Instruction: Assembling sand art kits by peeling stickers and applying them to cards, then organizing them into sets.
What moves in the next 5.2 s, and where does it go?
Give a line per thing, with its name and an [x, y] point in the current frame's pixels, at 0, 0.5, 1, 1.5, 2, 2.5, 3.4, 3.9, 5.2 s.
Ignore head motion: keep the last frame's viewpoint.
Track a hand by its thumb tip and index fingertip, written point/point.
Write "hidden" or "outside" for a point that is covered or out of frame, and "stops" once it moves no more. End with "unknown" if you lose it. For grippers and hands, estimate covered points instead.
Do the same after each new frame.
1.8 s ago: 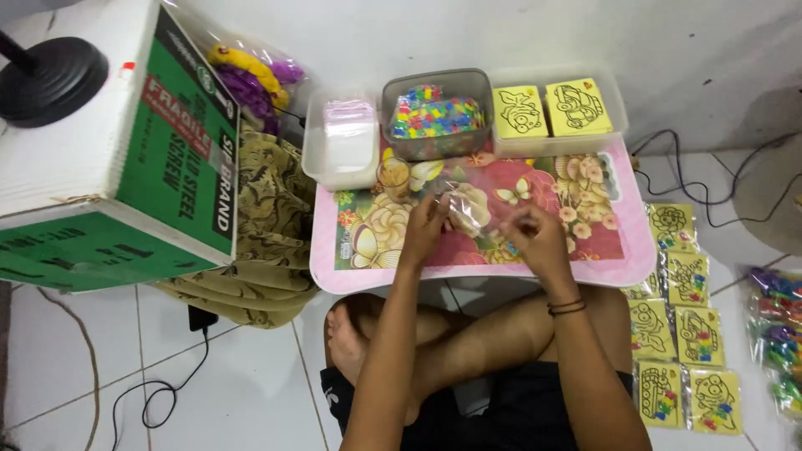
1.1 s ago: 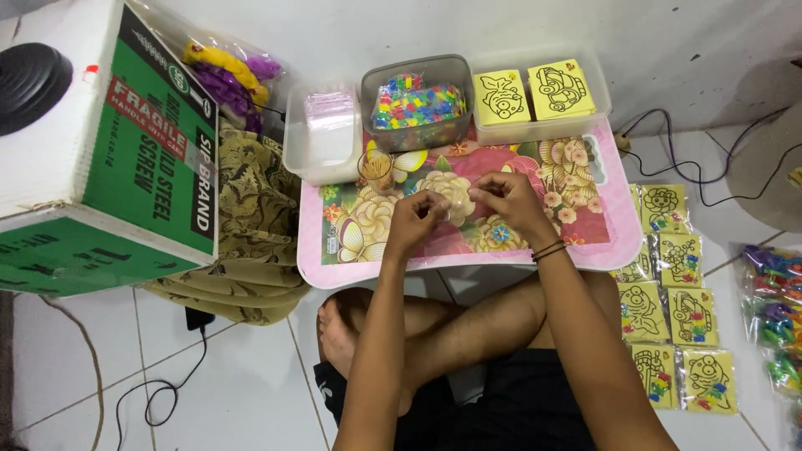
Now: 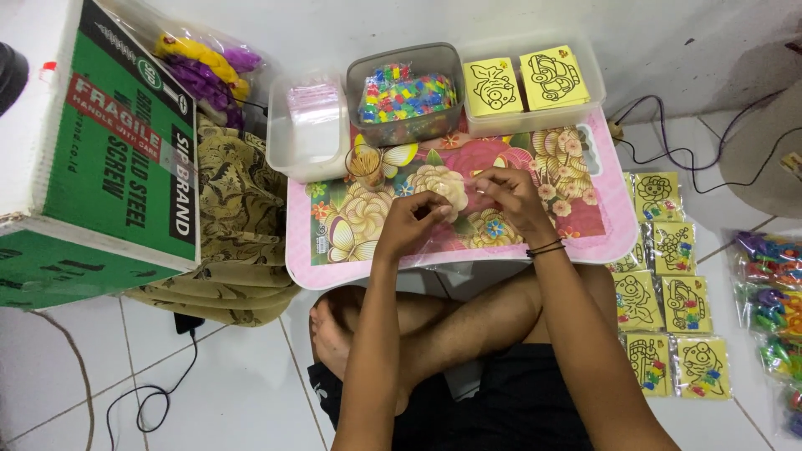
yellow fish picture card: [491, 88] [491, 88] [491, 88] [491, 88] [486, 84] [510, 58] [486, 155] [480, 167] [470, 183]
left hand: [448, 209]/[447, 209] [449, 212]/[451, 208] [445, 202]/[445, 199] [443, 197]/[442, 193] [440, 197]/[439, 191] [437, 199]/[436, 194] [440, 203]/[439, 199] [440, 206]/[441, 203] [442, 208]/[440, 210]
right hand: [481, 181]/[472, 181] [477, 180]/[473, 176] [506, 153]/[504, 141] [511, 115]/[494, 88] [500, 108]/[494, 96] [541, 55]/[529, 45] [508, 150]/[513, 133] [501, 152]/[503, 128] [486, 164]/[484, 148]

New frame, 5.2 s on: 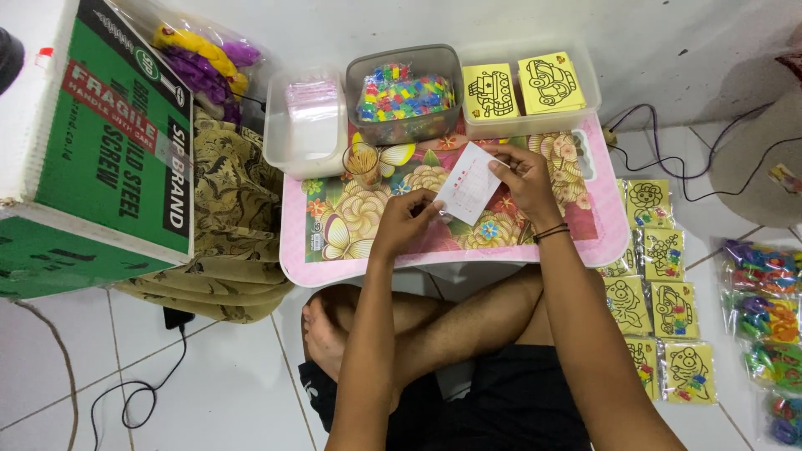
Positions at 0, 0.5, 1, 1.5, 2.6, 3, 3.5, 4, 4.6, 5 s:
clear plastic bag: [456, 218] [456, 216] [458, 221] [453, 219] [428, 192] [429, 187] [421, 180] [421, 185] [439, 183] [444, 180]
yellow fish picture card: [471, 183] [481, 165] [475, 177] [467, 189] [493, 170] [493, 159] [482, 156] [475, 161] [460, 167] [455, 170]
left hand: [442, 206]/[441, 209] [441, 207]/[440, 210] [442, 207]/[442, 208] [440, 207]/[440, 210] [431, 198]/[422, 164] [426, 192]/[425, 172] [400, 181]/[408, 165] [382, 176]/[420, 169] [406, 187]/[421, 179] [425, 190]/[425, 180]
right hand: [487, 164]/[485, 148] [504, 146]/[506, 129] [490, 155]/[490, 142] [478, 174]/[480, 155] [511, 159]/[509, 146] [517, 155]/[521, 144] [509, 166]/[506, 160] [488, 163]/[503, 149] [491, 168]/[499, 157] [490, 165]/[493, 156]

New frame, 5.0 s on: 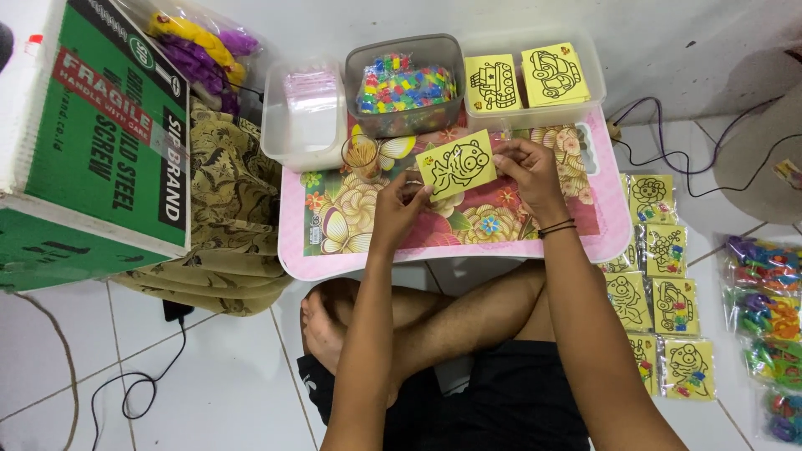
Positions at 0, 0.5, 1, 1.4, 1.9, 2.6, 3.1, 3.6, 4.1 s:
clear plastic bag: [445, 175] [460, 170] [466, 166] [461, 168] [455, 165] [451, 169] [440, 180] [437, 180] [432, 177]
yellow fish picture card: [456, 165] [456, 168] [453, 166] [446, 169] [440, 169] [434, 172] [424, 183] stops
left hand: [426, 186]/[425, 176] [429, 187]/[427, 177] [432, 187]/[429, 179] [433, 188]/[430, 176] [429, 184]/[425, 177] [422, 187]/[418, 176] [410, 195]/[407, 184] stops
right hand: [493, 160]/[496, 152] [487, 171]/[496, 159] [483, 167]/[492, 152] [482, 168]/[484, 157] [503, 149]/[496, 149] [515, 145]/[507, 127] [504, 156]/[498, 138] [458, 74]/[451, 66] [421, 77]/[398, 72]

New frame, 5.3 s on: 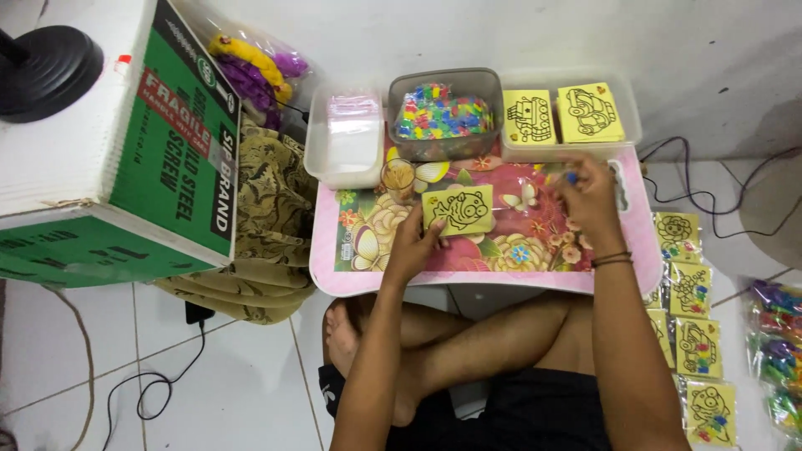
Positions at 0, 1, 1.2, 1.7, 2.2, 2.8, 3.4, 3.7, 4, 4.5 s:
clear plastic bag: [474, 209] [474, 213] [479, 217] [477, 224] [479, 225] [478, 225] [479, 226] [478, 225] [473, 218] [470, 206]
yellow fish picture card: [457, 210] [459, 214] [464, 218] [462, 225] [466, 226] [464, 226] [466, 227] [464, 226] [459, 220] [454, 212]
small packet of colored sand: [566, 179] [479, 205] [466, 206] [461, 214] [463, 215] [459, 212] [461, 213] [457, 212] [449, 208] [443, 201]
left hand: [442, 221]/[442, 212] [445, 224]/[444, 219] [449, 227]/[448, 221] [449, 221]/[446, 224] [451, 226]/[447, 227] [441, 219]/[446, 229] [446, 221]/[450, 228] [442, 221]/[448, 226] [436, 212]/[448, 211] [428, 207]/[440, 205]
right hand: [551, 177]/[557, 156] [477, 208]/[499, 168] [467, 216]/[473, 185] [472, 215]/[482, 212] [478, 216]/[477, 205] [475, 214]/[479, 205] [476, 212]/[476, 201] [476, 212]/[481, 207] [492, 194]/[491, 206] [543, 171]/[522, 179]

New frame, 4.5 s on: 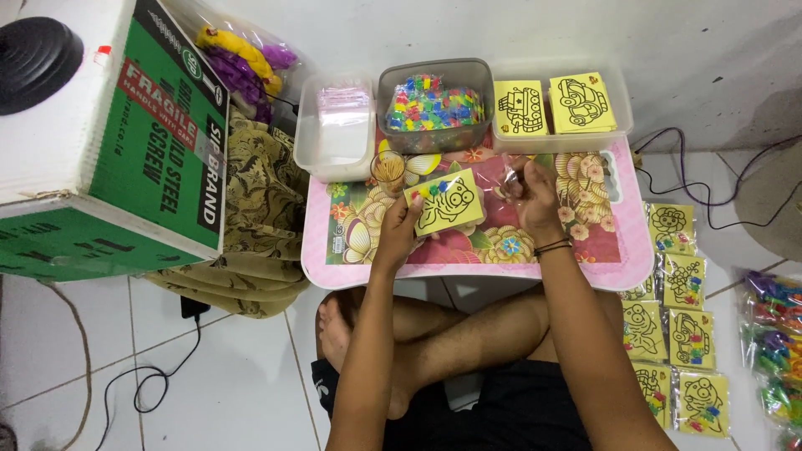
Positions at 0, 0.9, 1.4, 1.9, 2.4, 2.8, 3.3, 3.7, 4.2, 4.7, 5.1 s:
clear plastic bag: [461, 197] [459, 197] [452, 201] [440, 211] [438, 212] [452, 198] stops
wooden toothpick: hidden hidden hidden hidden hidden [496, 141] [495, 191] [468, 198] [454, 204] hidden hidden
right hand: [534, 161]/[514, 170] [534, 156]/[515, 177] [448, 137]/[443, 135] [396, 163]/[387, 155] [396, 164]/[396, 164] [495, 142]/[502, 139] [507, 191]/[508, 186] [470, 210]/[471, 201] [453, 212]/[457, 201] [452, 213]/[456, 201] [477, 190]/[464, 197]

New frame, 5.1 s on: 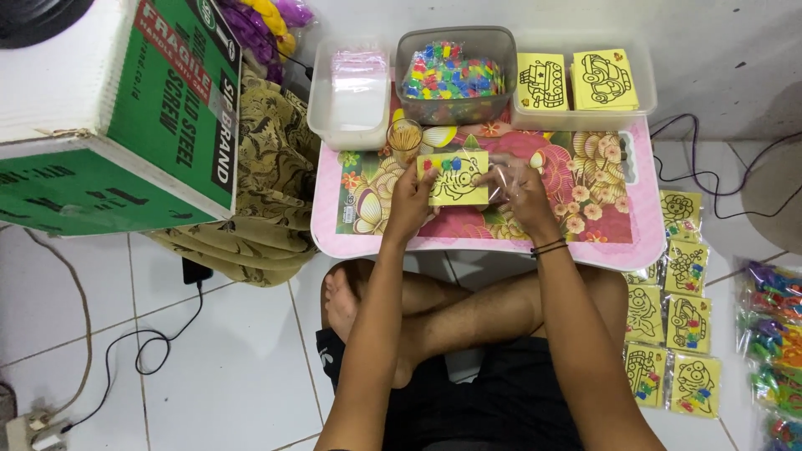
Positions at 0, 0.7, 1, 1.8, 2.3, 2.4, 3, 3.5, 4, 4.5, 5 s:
clear plastic bag: [466, 178] [463, 174] [463, 175] [463, 175] [486, 163] [487, 167] [472, 195] [471, 197] [479, 193] stops
yellow fish picture card: [452, 178] [449, 176] [449, 176] [449, 176] [481, 169] [483, 175] [471, 201] [470, 200] [479, 193] stops
small packet of colored sand: [445, 165] [441, 162] [440, 163] [441, 164] [473, 184] [478, 191] [474, 216] [473, 214] [483, 208] stops
left hand: [433, 170]/[437, 165] [429, 169]/[435, 165] [430, 169]/[436, 165] [429, 168]/[435, 165] [444, 177]/[446, 196] [442, 175]/[448, 176] [446, 183]/[436, 146] [448, 184]/[443, 153] stops
right hand: [497, 167]/[482, 174] [537, 160]/[479, 177] [536, 156]/[479, 170] [468, 202]/[502, 140] [516, 160]/[564, 131] [514, 158]/[564, 128] [493, 176]/[499, 145] [494, 175]/[496, 167] [501, 165]/[507, 180] [501, 162]/[510, 182] [502, 165]/[501, 172]

